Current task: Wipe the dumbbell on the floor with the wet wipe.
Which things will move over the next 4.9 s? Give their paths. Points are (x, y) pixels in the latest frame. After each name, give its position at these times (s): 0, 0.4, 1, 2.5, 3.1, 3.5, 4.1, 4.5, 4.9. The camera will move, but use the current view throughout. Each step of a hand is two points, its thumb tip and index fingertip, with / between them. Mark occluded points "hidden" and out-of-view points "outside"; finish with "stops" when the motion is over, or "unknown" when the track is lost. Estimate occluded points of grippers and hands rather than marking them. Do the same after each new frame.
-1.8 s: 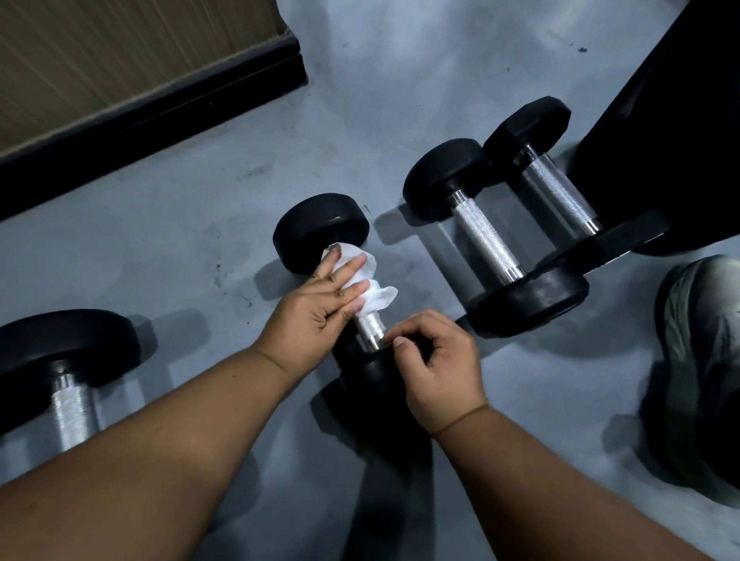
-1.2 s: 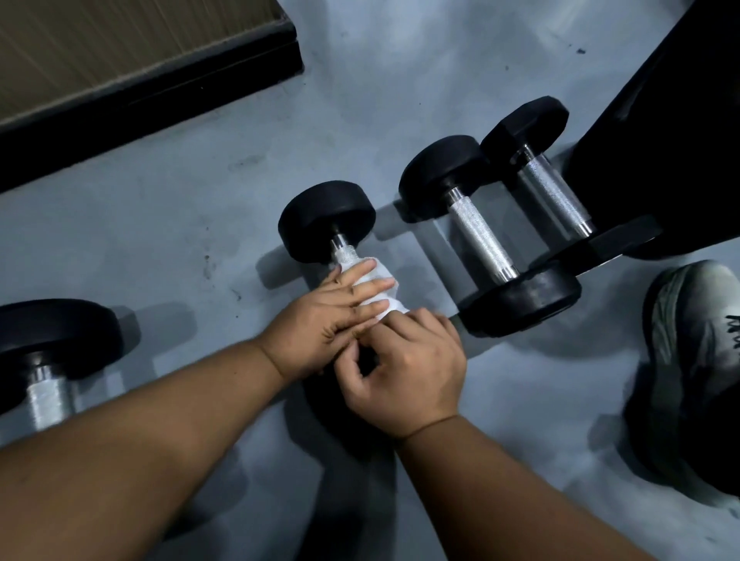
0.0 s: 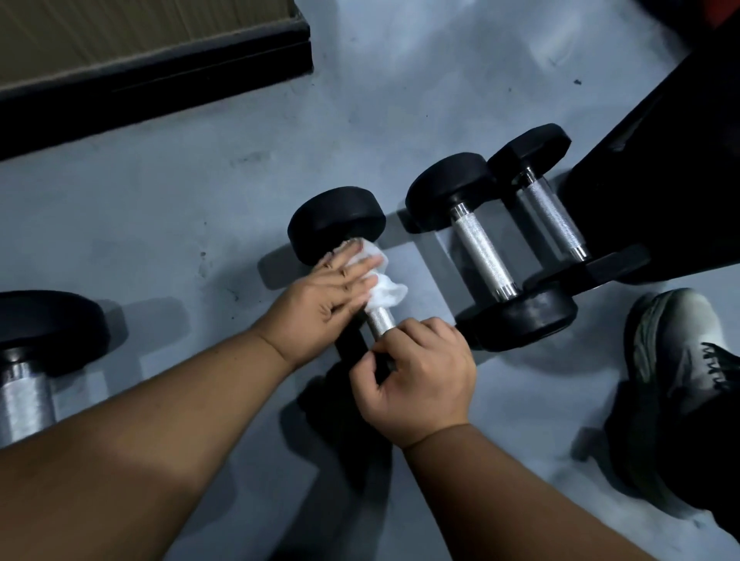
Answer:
white wet wipe: (372, 275) (381, 295) (389, 291) (408, 275) (412, 277) (402, 260) (402, 288) (168, 312) outside
round black dumbbell with chrome handle: (372, 297) (381, 295) (386, 294) (399, 286) (402, 285) (402, 286) (404, 284) (395, 279) (395, 285)
left hand: (363, 292)/(377, 271) (383, 314)/(397, 299) (388, 314)/(400, 296) (407, 291)/(414, 278) (412, 291)/(418, 281) (397, 275)/(406, 263) (371, 308)/(383, 302) (130, 341)/(164, 327) outside
right hand: (374, 350)/(384, 361) (382, 342)/(389, 349) (399, 336)/(402, 346) (415, 333)/(431, 338) (424, 330)/(433, 336) (425, 331)/(438, 334) (422, 326)/(439, 336) (374, 332)/(402, 335) (32, 480)/(91, 449)

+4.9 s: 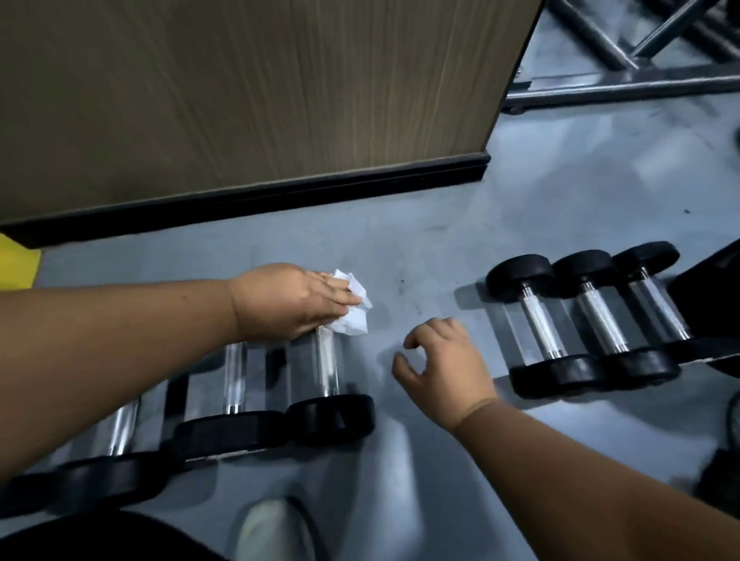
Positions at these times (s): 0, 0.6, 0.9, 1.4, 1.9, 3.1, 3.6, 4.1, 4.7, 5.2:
white wet wipe: (350, 304) (333, 342) (339, 341) (348, 356) (337, 340) (349, 340) (353, 339) (353, 339) (356, 339) (359, 355)
round black dumbbell with chrome handle: (326, 356) (326, 365) (329, 360) (338, 358) (332, 362) (340, 361) (343, 361) (344, 359) stops
left hand: (341, 309)/(347, 307) (318, 357)/(329, 354) (334, 348)/(340, 348) (336, 374)/(354, 369) (331, 350)/(342, 347) (343, 352)/(354, 351) (348, 347)/(356, 348) (349, 351)/(359, 349) (351, 351)/(359, 350) (352, 371)/(361, 365)
right hand: (402, 355)/(413, 353) (302, 419)/(314, 410) (295, 398)/(316, 399) (320, 391)/(336, 403) (297, 401)/(313, 410) (315, 401)/(331, 404) (326, 395)/(340, 401) (328, 394)/(341, 400) (334, 392)/(346, 399) (341, 390)/(352, 398)

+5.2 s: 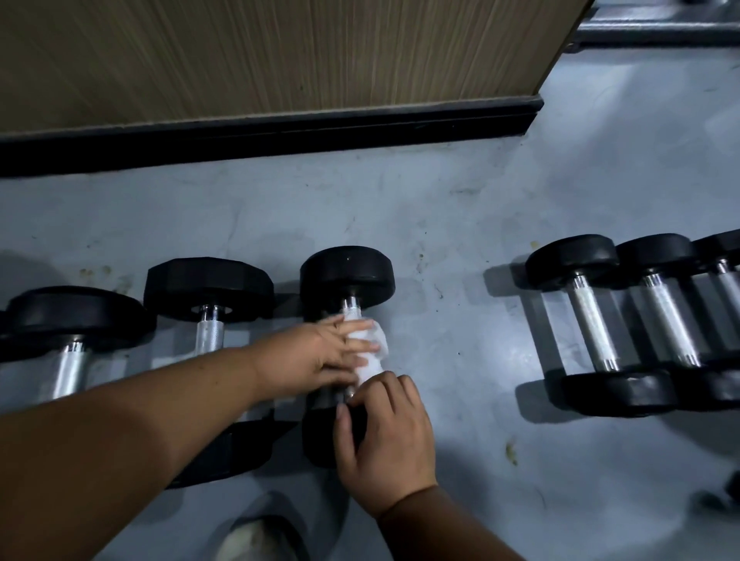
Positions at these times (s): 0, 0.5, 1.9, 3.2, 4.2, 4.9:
white wet wipe: (368, 349) (367, 352) (369, 324) (384, 360) (391, 350) (398, 360)
round black dumbbell with chrome handle: (354, 353) (354, 352) (356, 351) (362, 345) (375, 349) (380, 346)
left hand: (359, 372)/(368, 361) (361, 384)/(378, 377) (362, 342)/(367, 336) (363, 392)/(386, 394) (389, 372)/(398, 366) (391, 388)/(404, 385)
right hand: (345, 402)/(359, 412) (342, 406)/(348, 410) (342, 407)/(354, 411) (367, 403)/(374, 408) (398, 398)/(401, 405) (408, 395)/(410, 403)

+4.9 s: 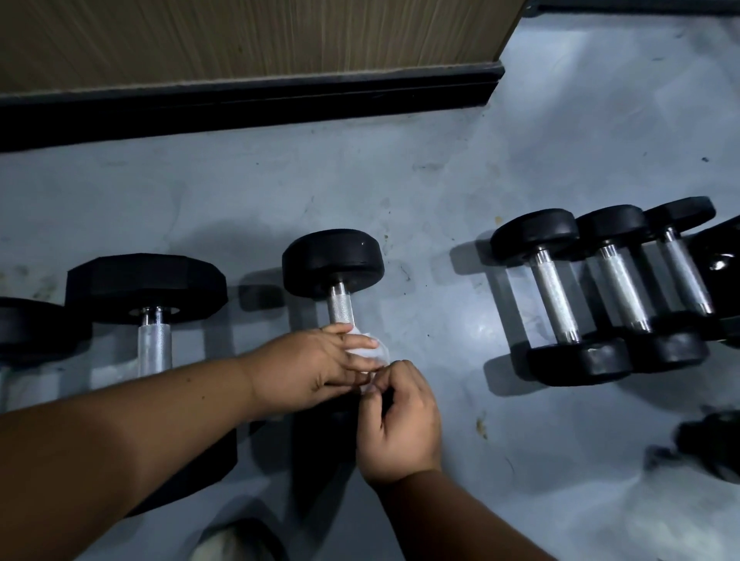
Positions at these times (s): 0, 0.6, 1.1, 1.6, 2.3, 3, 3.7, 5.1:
white wet wipe: (367, 349) (376, 363) (382, 362) (388, 354) (379, 313) (393, 312) (398, 328) (409, 337)
round black dumbbell with chrome handle: (346, 339) (357, 339) (361, 337) (368, 337) (368, 338) (382, 333) (383, 333) (393, 331)
left hand: (361, 380)/(374, 374) (363, 377)/(377, 370) (368, 388)/(384, 379) (382, 375)/(395, 366) (365, 332)/(374, 322) (380, 332)/(388, 322) (386, 347)/(399, 340) (394, 348)/(405, 339)
right hand: (378, 387)/(381, 396) (403, 383)/(398, 393) (409, 382)/(402, 392) (419, 378)/(406, 386) (341, 404)/(359, 409) (391, 387)/(395, 399) (401, 389)/(401, 397) (419, 384)/(414, 390)

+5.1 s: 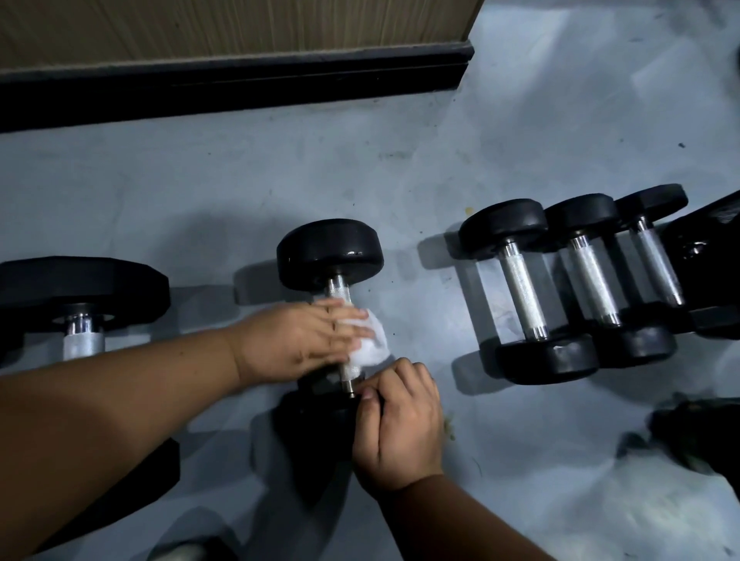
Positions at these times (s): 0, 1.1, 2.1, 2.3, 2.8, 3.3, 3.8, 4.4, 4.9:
white wet wipe: (367, 339) (376, 343) (382, 345) (379, 333) (378, 327) (383, 332) (384, 310) (379, 331) (388, 341)
round black dumbbell with chrome handle: (346, 334) (352, 333) (358, 334) (359, 333) (361, 333) (365, 334) (372, 334) (362, 334) (369, 334)
left hand: (349, 351)/(364, 341) (362, 353)/(377, 343) (376, 369)/(386, 362) (372, 340)/(376, 335) (367, 340)/(375, 333) (370, 338)/(377, 331) (374, 328)/(381, 319) (370, 348)/(382, 342) (374, 370)/(393, 363)
right hand: (372, 390)/(368, 397) (389, 385)/(380, 392) (398, 381)/(389, 391) (396, 382)/(388, 391) (399, 381)/(390, 391) (405, 378)/(395, 390) (415, 376)/(400, 386) (355, 390)/(369, 402) (381, 384)/(387, 392)

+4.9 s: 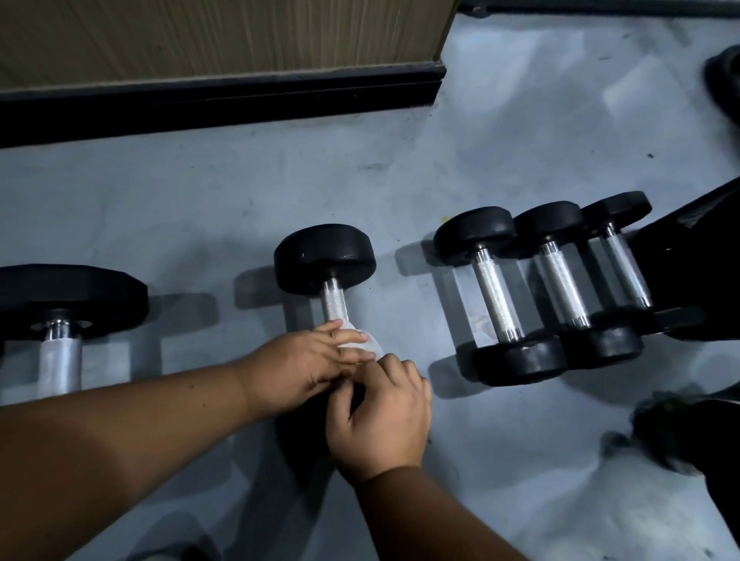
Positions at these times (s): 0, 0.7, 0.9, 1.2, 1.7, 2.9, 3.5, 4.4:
white wet wipe: (361, 344) (364, 343) (364, 312) (368, 344) (369, 345) (374, 354) (377, 352) (375, 310)
round black dumbbell with chrome handle: (339, 335) (341, 331) (345, 331) (345, 331) (346, 331) (355, 327) (357, 329) (363, 331)
left hand: (346, 372)/(367, 366) (355, 358)/(366, 352) (357, 323)/(362, 317) (356, 374)/(372, 368) (357, 379)/(375, 371) (355, 375)/(372, 366) (362, 371)/(380, 363) (369, 335)/(377, 326)
right hand: (349, 384)/(355, 392) (355, 382)/(362, 390) (360, 381)/(366, 390) (362, 381)/(366, 389) (367, 379)/(371, 389) (383, 376)/(383, 384) (384, 374)/(385, 383) (393, 373)/(391, 382)

